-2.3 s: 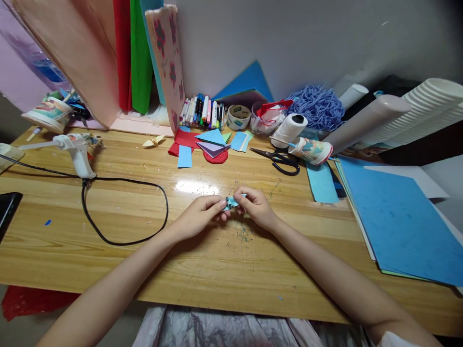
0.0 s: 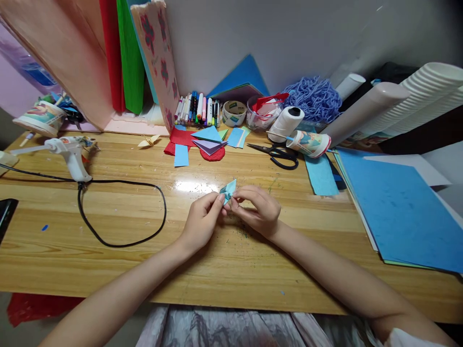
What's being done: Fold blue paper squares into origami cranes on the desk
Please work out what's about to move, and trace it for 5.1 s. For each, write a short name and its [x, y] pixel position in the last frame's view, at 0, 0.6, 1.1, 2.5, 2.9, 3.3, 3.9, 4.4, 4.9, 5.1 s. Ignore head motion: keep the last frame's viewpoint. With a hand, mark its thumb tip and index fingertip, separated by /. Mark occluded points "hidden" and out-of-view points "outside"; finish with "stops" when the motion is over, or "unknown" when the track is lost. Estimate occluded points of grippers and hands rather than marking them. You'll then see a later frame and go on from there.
light blue origami crane: [229, 192] [223, 189] [226, 189] [226, 190] [224, 198] [221, 208] [220, 204] [223, 192] [217, 189] [218, 191]
left hand: [225, 197]/[228, 210] [223, 197]/[226, 208] [224, 197]/[227, 209] [225, 196]/[217, 189] [219, 195]/[222, 194] [219, 195]/[217, 199] [220, 193]/[219, 197] [223, 189]/[216, 197] [217, 185]/[211, 198] [218, 187]/[213, 199]
right hand: [234, 200]/[232, 200] [231, 196]/[231, 196] [233, 195]/[240, 190] [233, 185]/[233, 190] [226, 194]/[227, 197] [225, 199]/[225, 204] [225, 196]/[226, 201] [229, 187]/[227, 193] [225, 194]/[223, 185] [227, 194]/[223, 190]

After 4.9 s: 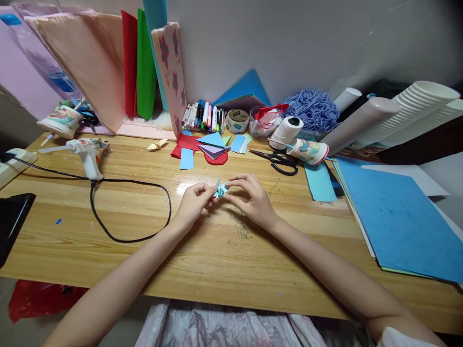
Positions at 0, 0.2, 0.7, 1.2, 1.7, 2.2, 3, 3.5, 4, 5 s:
light blue origami crane: [220, 191] [221, 192] [224, 196] [226, 198] [227, 199] [230, 197] [229, 197] [225, 193] stops
left hand: [221, 186]/[214, 199] [221, 188]/[216, 200] [226, 193]/[215, 206] [231, 195]/[232, 205] [231, 199]/[226, 211] [231, 197]/[229, 209] [227, 193]/[230, 204] [224, 191]/[225, 208] [222, 189]/[224, 207] [224, 191]/[229, 207]
right hand: [228, 196]/[226, 187] [230, 196]/[226, 192] [232, 196]/[227, 195] [233, 201]/[227, 199] [227, 193]/[228, 196] [229, 192]/[230, 193] [231, 190]/[232, 191] [232, 191]/[228, 187] [231, 198]/[228, 199] [232, 197]/[243, 196]

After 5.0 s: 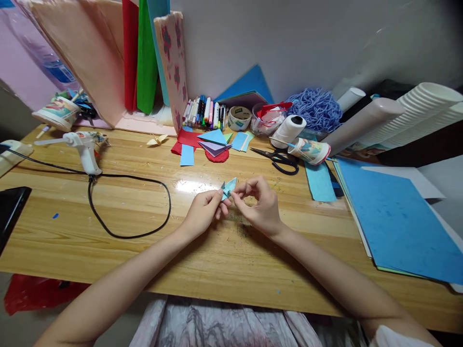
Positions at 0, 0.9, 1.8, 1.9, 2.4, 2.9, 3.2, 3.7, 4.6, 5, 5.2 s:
light blue origami crane: [228, 190] [214, 181] [150, 157] [151, 156] [151, 153] [155, 149] stops
blue paper square: [214, 137] [214, 137] [214, 137] [214, 137] [214, 137] [214, 137] [214, 137] [215, 137] [203, 169] [207, 180] [207, 184]
purple folded paper: [214, 148] [214, 148] [214, 148] [214, 148] [214, 148] [214, 148] [214, 148] [216, 144] [222, 143] stops
left hand: [225, 189]/[229, 205] [204, 171]/[208, 193] [137, 156]/[147, 160] [139, 156]/[147, 158] [141, 156]/[143, 152] [135, 157]/[136, 146] [185, 170]/[191, 162] [187, 171]/[193, 166] [203, 171]/[211, 179] [199, 177]/[201, 185] [200, 175]/[206, 181]
right hand: [233, 195]/[244, 195] [221, 174]/[219, 182] [152, 151]/[159, 155] [154, 148]/[158, 152] [155, 143]/[159, 144] [182, 162]/[178, 149] [193, 171]/[187, 163] [229, 148]/[224, 145] [220, 185]/[214, 180] [226, 185]/[212, 182] [221, 192]/[212, 186]

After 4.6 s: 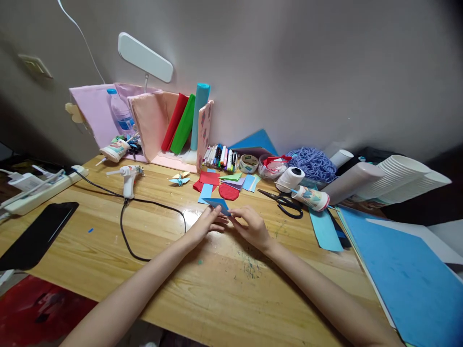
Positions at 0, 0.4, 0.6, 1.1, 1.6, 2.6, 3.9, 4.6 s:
blue paper square: [218, 203] [221, 213] [220, 217] [225, 224] [231, 224] [227, 234] [227, 227] [225, 226]
left hand: [220, 205]/[225, 213] [215, 210]/[215, 217] [217, 208]/[220, 214] [229, 217]/[235, 221] [237, 227]/[237, 228] [235, 228]/[227, 226] [227, 219]/[219, 226] [224, 215]/[217, 223]
right hand: [232, 219]/[228, 214] [237, 220]/[226, 216] [233, 226]/[225, 219] [229, 229]/[240, 231] [229, 222]/[238, 226] [228, 226]/[233, 222] [232, 220]/[230, 212] [237, 210]/[230, 214]

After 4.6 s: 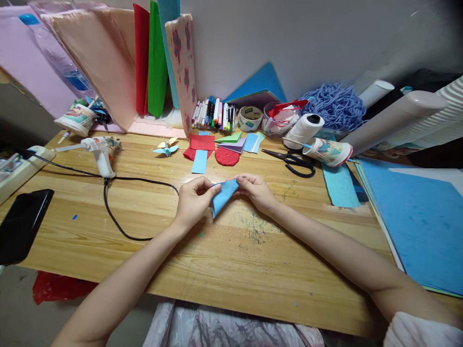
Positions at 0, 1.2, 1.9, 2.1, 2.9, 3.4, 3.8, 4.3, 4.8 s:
blue paper square: [224, 196] [226, 194] [232, 199] [234, 197] [230, 189] [231, 188] [229, 186] [224, 180] [221, 178]
left hand: [221, 186]/[213, 195] [221, 186]/[212, 195] [231, 194]/[222, 204] [229, 194]/[223, 206] [225, 188]/[225, 199] [224, 187]/[222, 200] [225, 185]/[222, 199] [221, 182]/[219, 195] [215, 179]/[216, 194]
right hand: [236, 178]/[228, 183] [235, 184]/[231, 186] [240, 175]/[238, 191] [232, 185]/[237, 198] [230, 190]/[238, 205] [228, 193]/[236, 206] [227, 194]/[235, 206] [225, 197]/[229, 206] [224, 199]/[234, 208]

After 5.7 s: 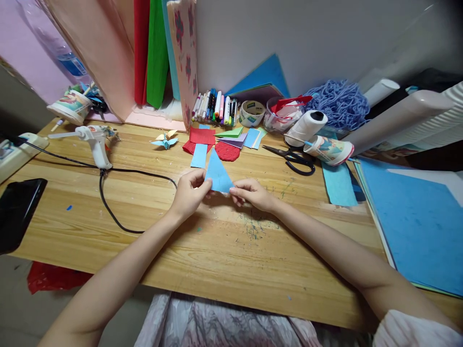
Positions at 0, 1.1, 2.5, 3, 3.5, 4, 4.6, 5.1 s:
blue paper square: [217, 174] [229, 196] [229, 193] [237, 179] [237, 178] [237, 183] [228, 181] [219, 182]
left hand: [215, 180]/[211, 189] [225, 193]/[224, 195] [221, 189]/[219, 195] [218, 187]/[213, 193] [231, 198]/[228, 170] [232, 199]/[228, 183] [217, 179]/[210, 193] [220, 176]/[222, 180]
right hand: [228, 190]/[235, 202] [229, 186]/[233, 187] [227, 190]/[231, 190] [241, 167]/[245, 174] [236, 169]/[243, 179] [242, 167]/[230, 172] [234, 179]/[232, 182] [232, 180]/[231, 163]

